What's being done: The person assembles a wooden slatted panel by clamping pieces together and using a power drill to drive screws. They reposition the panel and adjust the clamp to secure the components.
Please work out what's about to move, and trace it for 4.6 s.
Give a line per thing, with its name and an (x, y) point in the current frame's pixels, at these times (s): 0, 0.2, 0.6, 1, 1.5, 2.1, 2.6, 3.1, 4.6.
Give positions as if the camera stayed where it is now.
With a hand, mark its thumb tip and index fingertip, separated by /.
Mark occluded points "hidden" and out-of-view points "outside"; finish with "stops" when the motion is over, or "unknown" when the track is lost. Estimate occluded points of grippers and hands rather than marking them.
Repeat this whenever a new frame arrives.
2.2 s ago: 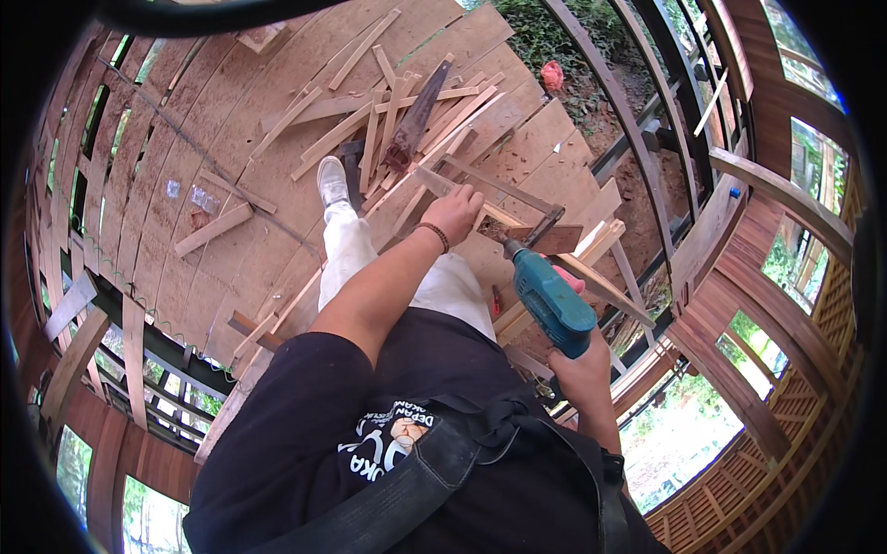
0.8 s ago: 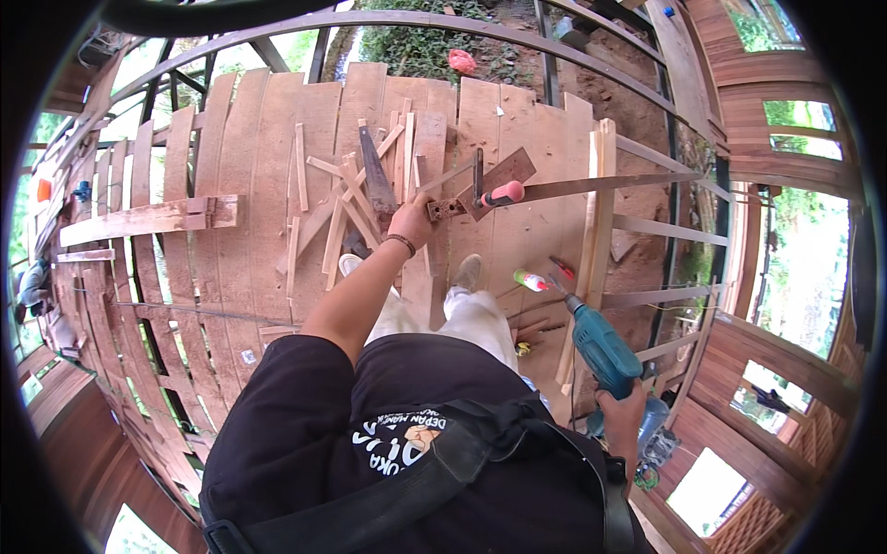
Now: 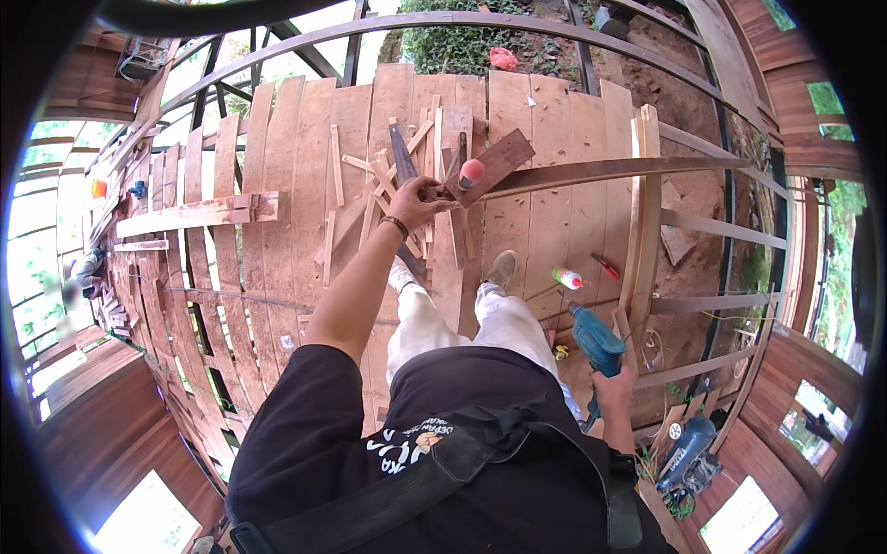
teal power drill: (596, 341) (589, 345) (575, 347) (565, 327) (552, 311) (546, 323) (558, 278) (529, 264) (517, 218)
wooden slatted panel with clamp: (568, 175) (565, 174) (569, 168) (553, 167) (501, 157) (529, 156) (541, 171) (517, 185) (508, 183)
left hand: (445, 204)/(435, 186) (437, 182)/(434, 185) (427, 197)/(429, 176) (442, 201)/(430, 180) (447, 203)/(428, 177) (419, 178)/(430, 181) (445, 217)/(439, 195) (448, 231)/(450, 208) (448, 194)/(453, 174)
right hand: (596, 374)/(602, 357) (589, 379)/(596, 362) (577, 380)/(586, 363) (564, 362)/(574, 344) (556, 338)/(563, 325) (555, 352)/(562, 331) (561, 334)/(580, 292) (534, 319)/(551, 279) (537, 264)/(545, 221)

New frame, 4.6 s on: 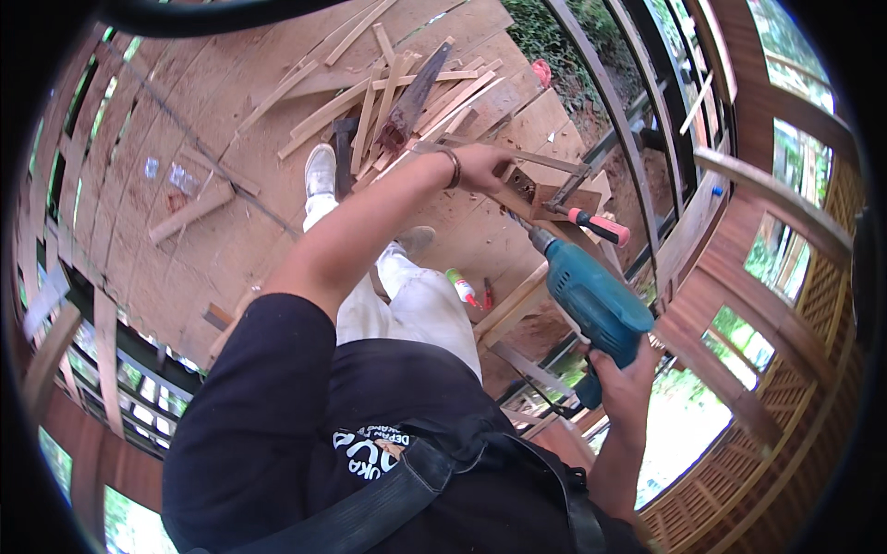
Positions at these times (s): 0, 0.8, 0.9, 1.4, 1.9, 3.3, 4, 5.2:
teal power drill: (597, 301) (593, 250) (592, 246) (596, 246) (610, 239) (617, 230) (620, 233) (631, 283)
wooden slatted panel with clamp: (554, 226) (527, 233) (525, 231) (521, 231) (517, 225) (520, 223) (515, 221) (540, 233)
left hand: (497, 182)/(510, 166) (526, 175)/(520, 168) (526, 174)/(519, 168) (531, 175)/(525, 169) (531, 156)/(537, 155) (536, 154)/(542, 145) (531, 160)/(536, 152) (497, 191)/(508, 168)
right hand: (596, 351)/(613, 320) (603, 290)/(612, 260) (603, 290)/(612, 258) (607, 286)/(611, 266) (619, 278)/(625, 256) (625, 271)/(634, 252) (630, 272)/(637, 253) (637, 338)/(658, 300)

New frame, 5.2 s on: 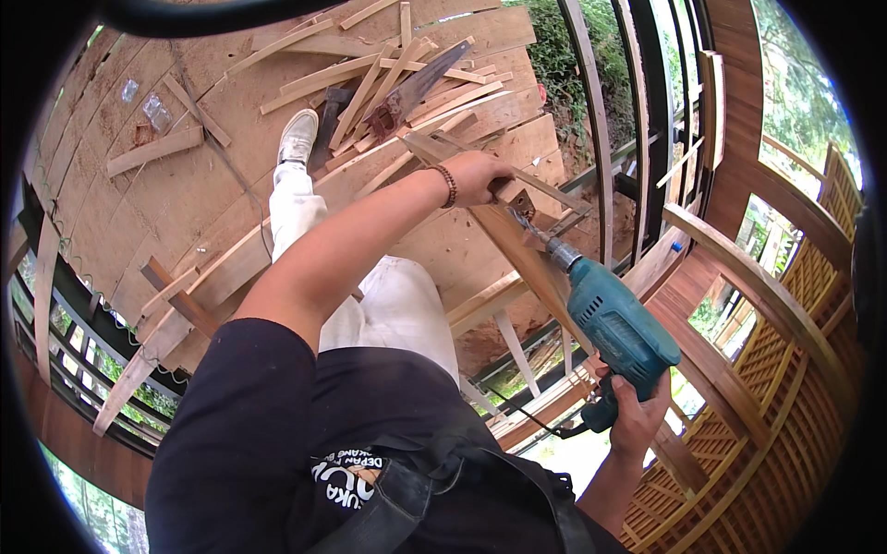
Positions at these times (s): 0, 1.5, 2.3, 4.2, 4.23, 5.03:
teal power drill: (619, 325) (583, 277) (579, 277) (393, 354) (395, 355) (473, 296)
wooden slatted panel with clamp: (527, 256) (521, 248) (521, 235) (554, 269) (547, 271) (541, 273)
left hand: (492, 203)/(510, 182) (468, 196)/(485, 182) (464, 192)/(482, 183) (487, 177)/(485, 173) (483, 166)/(481, 164) (479, 77)/(486, 68)
right hand: (618, 380)/(643, 346) (583, 328)/(602, 295) (583, 323)/(605, 283) (384, 375)/(403, 356) (387, 376)/(404, 356) (459, 293)/(468, 284)

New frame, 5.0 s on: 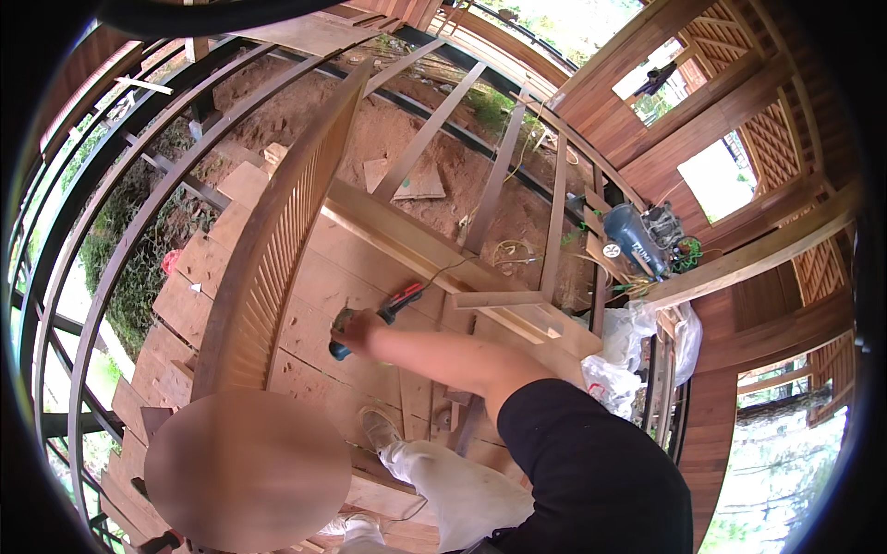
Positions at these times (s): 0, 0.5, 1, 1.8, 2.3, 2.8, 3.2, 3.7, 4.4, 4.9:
teal power drill: (344, 337) (316, 339) (317, 335) (317, 324) (324, 335) stops
wooden slatted panel with clamp: (277, 235) (232, 346) (242, 481) (259, 470) (257, 449) (247, 397) (246, 411) (245, 447) (254, 460) (253, 465)
short dark wooden beam: (395, 499) (395, 499) (395, 499) (395, 499) (395, 499) (395, 499) (395, 499) (395, 499) (395, 499) (302, 489)
left hand: (184, 536)/(174, 525) outside/(173, 545) (213, 526)/(187, 524) (196, 534)/(183, 531) (176, 550)/(167, 546) (174, 529)/(149, 523) (163, 521)/(144, 509) (175, 514)/(160, 503) (179, 516)/(164, 506) (184, 518)/(164, 510)
right hand: (354, 344)/(339, 334) (325, 346)/(311, 341) (338, 333)/(318, 329) (325, 328)/(319, 319) (313, 364)/(304, 354) (314, 381)/(305, 372) (315, 382)/(302, 367) (317, 377)/(305, 365) (282, 447)/(265, 418) (276, 445)/(267, 416)

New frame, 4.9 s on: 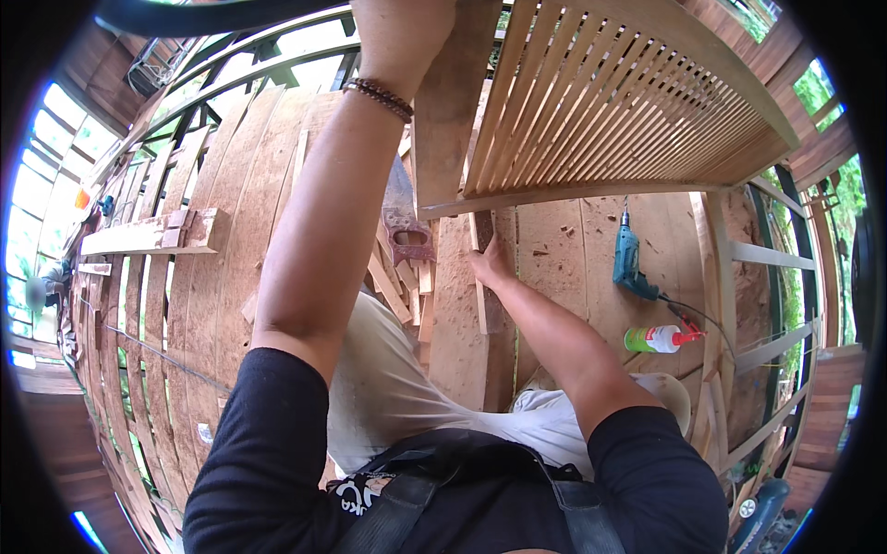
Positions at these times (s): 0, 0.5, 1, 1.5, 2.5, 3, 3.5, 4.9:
wooden slatted panel with clamp: (610, 108) (613, 106) (606, 113) (584, 113) (579, 98) (583, 98) (575, 106) (565, 109)
short dark wooden beam: (486, 270) (506, 268) (522, 271) (519, 271) (525, 267) (524, 265) (525, 275) (522, 259)
left hand: outside outside outside outside (397, 24)/(376, 10) outside outside (389, 6)/(380, 3)
right hand: (468, 250)/(497, 229) (498, 245)/(516, 232) (510, 255)/(534, 242) (506, 257)/(529, 242) (523, 268)/(535, 253) (520, 265)/(532, 250) (527, 281)/(532, 271) (574, 266)/(566, 248)

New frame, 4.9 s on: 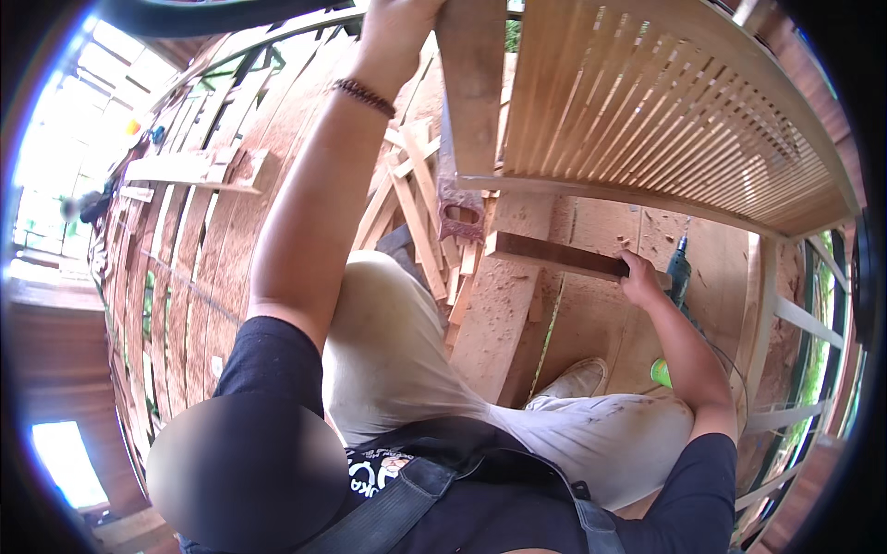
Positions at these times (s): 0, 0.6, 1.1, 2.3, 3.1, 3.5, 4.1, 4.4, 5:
wooden slatted panel with clamp: (651, 118) (639, 113) (648, 106) (658, 95) (665, 102) (656, 107) (666, 120) (674, 110) (697, 95)
short dark wooden beam: (571, 260) (559, 268) (557, 270) (554, 271) (555, 272) (552, 287) (558, 362) (571, 355) (571, 355)
left hand: outside (478, 2)/outside outside outside outside outside (461, 35)/(457, 39) (459, 28)/(456, 38) (508, 17)/(489, 7)
right hand: (621, 278)/(617, 258) (602, 290)/(598, 259) (605, 294)/(602, 261) (604, 291)/(599, 261) (606, 289)/(605, 263) (604, 291)/(594, 280) (577, 342)/(564, 329) (592, 236)/(595, 232) (825, 118)/(794, 133)

